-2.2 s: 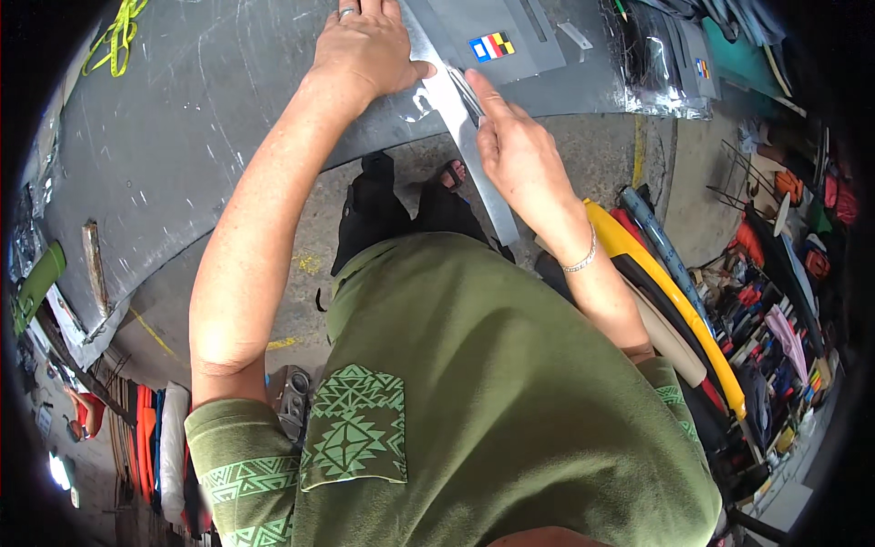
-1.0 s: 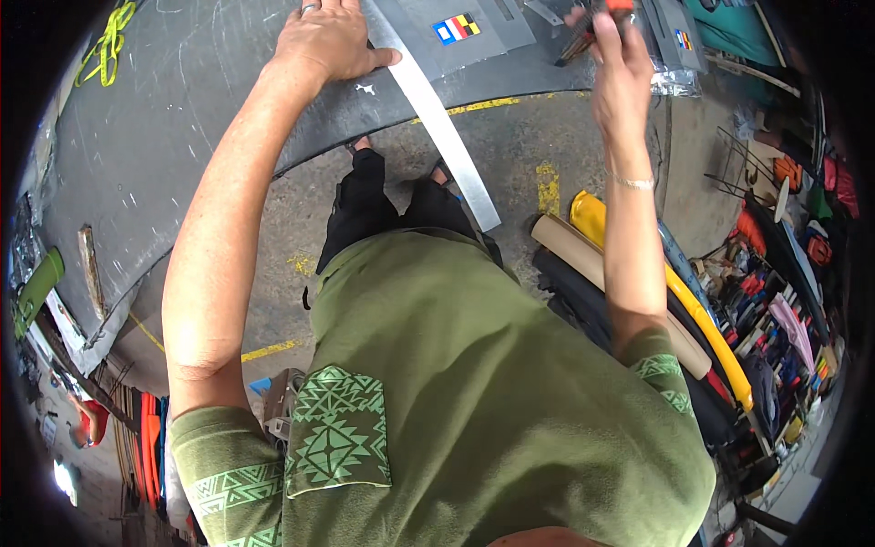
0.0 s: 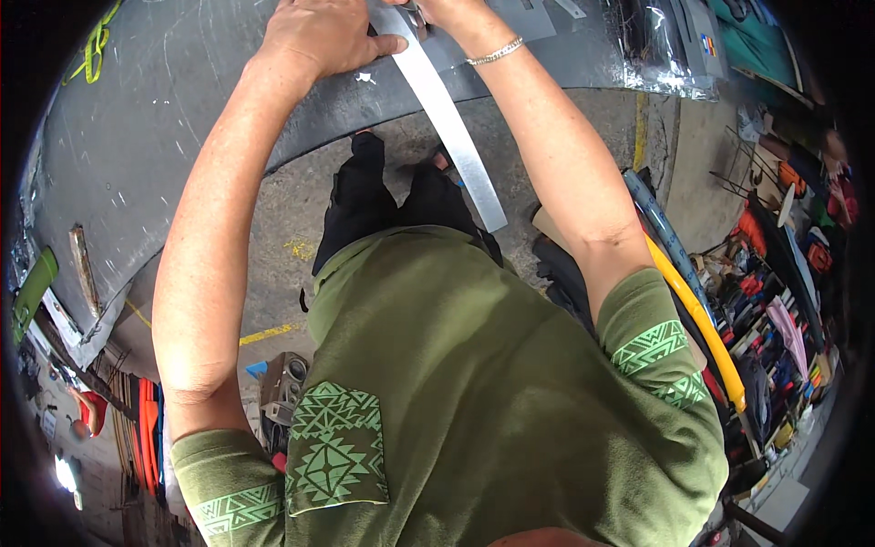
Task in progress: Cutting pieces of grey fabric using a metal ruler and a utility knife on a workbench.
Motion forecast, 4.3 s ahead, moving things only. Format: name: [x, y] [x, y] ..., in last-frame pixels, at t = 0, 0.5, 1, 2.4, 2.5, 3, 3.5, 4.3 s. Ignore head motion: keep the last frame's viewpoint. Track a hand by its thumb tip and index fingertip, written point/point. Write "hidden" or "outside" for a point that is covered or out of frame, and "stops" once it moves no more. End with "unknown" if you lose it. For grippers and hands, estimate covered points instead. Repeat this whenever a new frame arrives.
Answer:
long metal ruler: [413, 62] [412, 63] hidden [419, 61] [417, 59] [399, 41] [405, 57] [431, 34]
utility knife: [416, 18] [414, 21] [417, 22] [411, 14] [437, 22] [577, 93] [566, 163] [530, 49]
grey fabric panel with flag patch: [517, 19] [517, 19] [517, 19] [517, 19] [517, 19] [517, 19] outside [393, 7]
right hand: outside outside outside outside outside [627, 104]/[614, 80] [549, 211]/[542, 185] [552, 74]/[552, 40]

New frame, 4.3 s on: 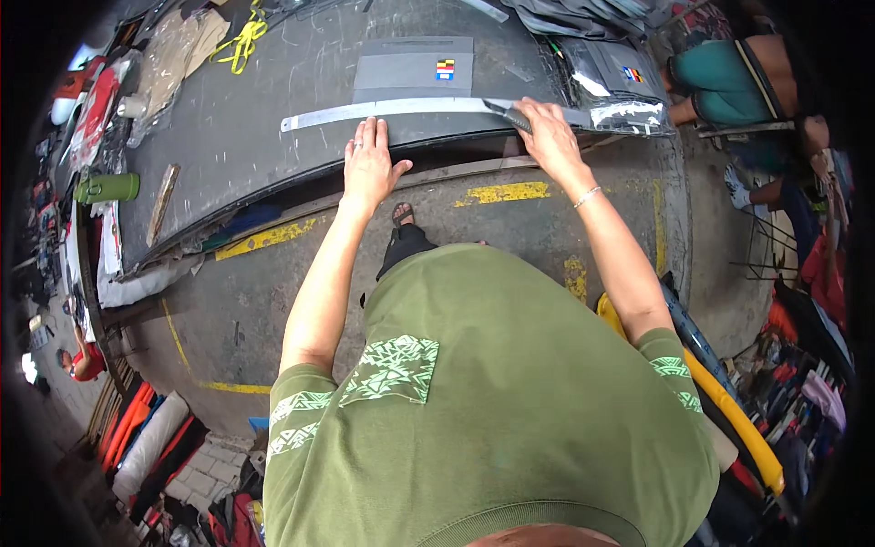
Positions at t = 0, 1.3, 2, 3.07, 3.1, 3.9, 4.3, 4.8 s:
long metal ruler: [444, 105] [447, 65] [397, 107] [397, 109] stops
utility knife: [509, 115] [474, 186] [435, 181] [439, 168] stops
grey fabric panel with flag patch: [414, 75] [405, 59] [420, 53] stops
left hand: [413, 163]/[384, 120] [395, 125]/[386, 87] [391, 95]/[384, 61] [391, 98]/[383, 60] [391, 98]/[383, 61] [392, 103]/[383, 60] stops
right hand: [527, 133]/[521, 105] [463, 171]/[472, 175] [419, 174]/[426, 181] [417, 164]/[421, 170] stops

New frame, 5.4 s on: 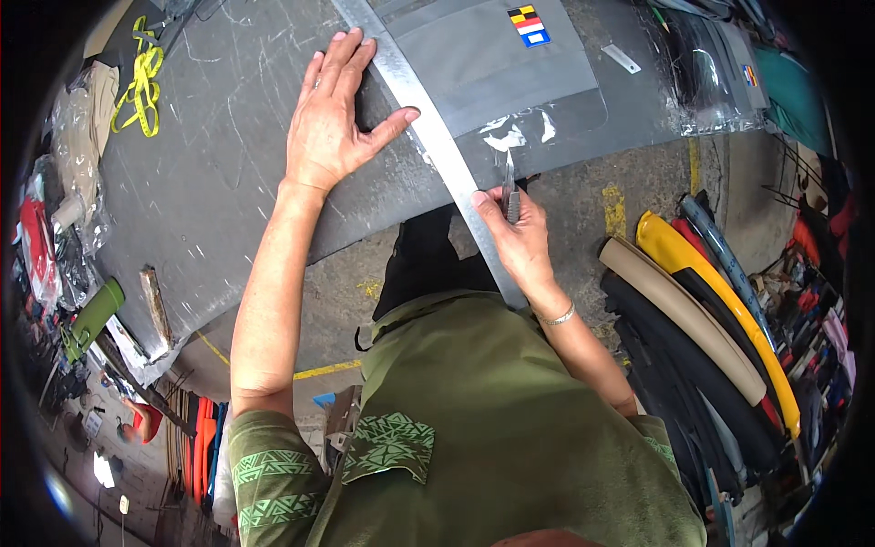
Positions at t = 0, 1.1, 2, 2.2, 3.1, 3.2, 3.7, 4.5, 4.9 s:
long metal ruler: [427, 123] [430, 123] [431, 123] [431, 123] [425, 108] [424, 109] [431, 117] [443, 140] [447, 139]
utility knife: [511, 196] [511, 195] [513, 194] [514, 193] [516, 193] [517, 193] [516, 193] [511, 185] [479, 163]
right hand: [478, 196]/[485, 205] [476, 197]/[483, 205] [479, 196]/[484, 207] [479, 196]/[485, 209] [483, 195]/[491, 209] [483, 195]/[489, 206] [484, 195]/[491, 207] [506, 207]/[515, 160] [489, 181]/[484, 139]

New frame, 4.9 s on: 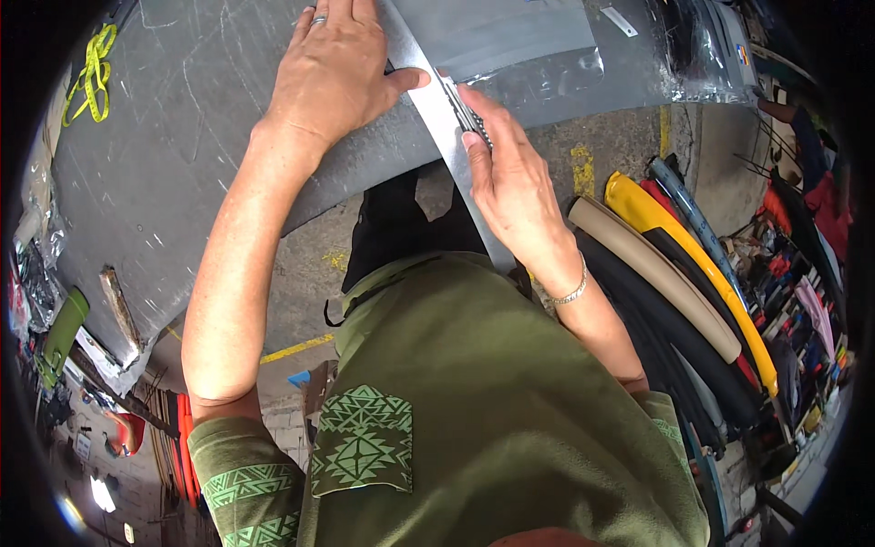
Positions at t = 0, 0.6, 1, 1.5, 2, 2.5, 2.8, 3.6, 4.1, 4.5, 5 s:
utility knife: [466, 116] [461, 111] [462, 111] [458, 104] [461, 106] [464, 115] [508, 105] [475, 32] [429, 50] stops
right hand: [477, 136]/[473, 92] [477, 136]/[468, 89] [478, 137]/[468, 91] [479, 135]/[466, 84] [486, 140]/[466, 90] [486, 138]/[469, 90] [511, 140]/[493, 76] outside outside outside outside

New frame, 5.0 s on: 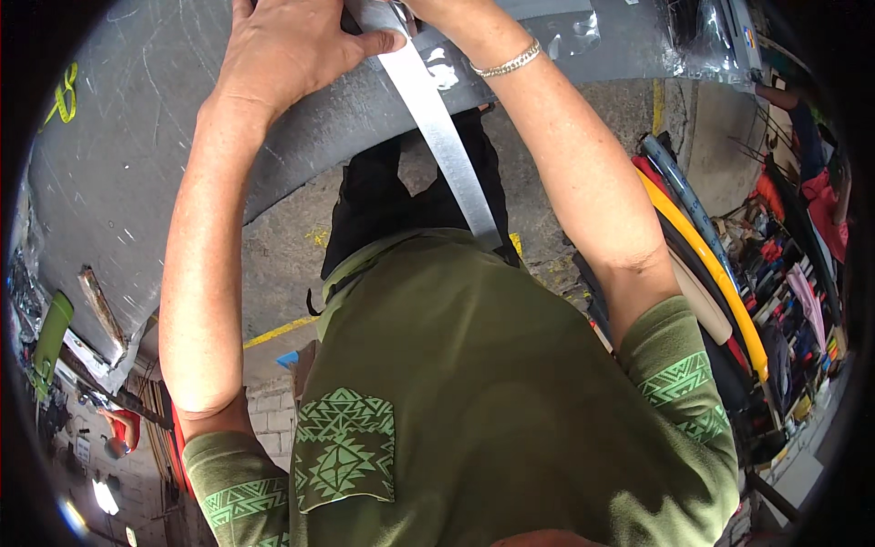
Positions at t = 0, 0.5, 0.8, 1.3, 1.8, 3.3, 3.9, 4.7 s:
long metal ruler: hidden hidden [399, 64] [391, 69] [392, 54] outside outside outside
utility knife: [405, 16] [395, 22] [400, 20] [392, 20] outside [617, 159] [611, 147] [512, 135]
grey fabric panel with flag patch: [543, 10] [543, 10] [543, 10] [543, 10] [543, 10] outside outside outside
right hand: outside outside outside outside [631, 1]/outside [596, 146]/[595, 143] [589, 140]/[585, 131] [486, 141]/[493, 127]

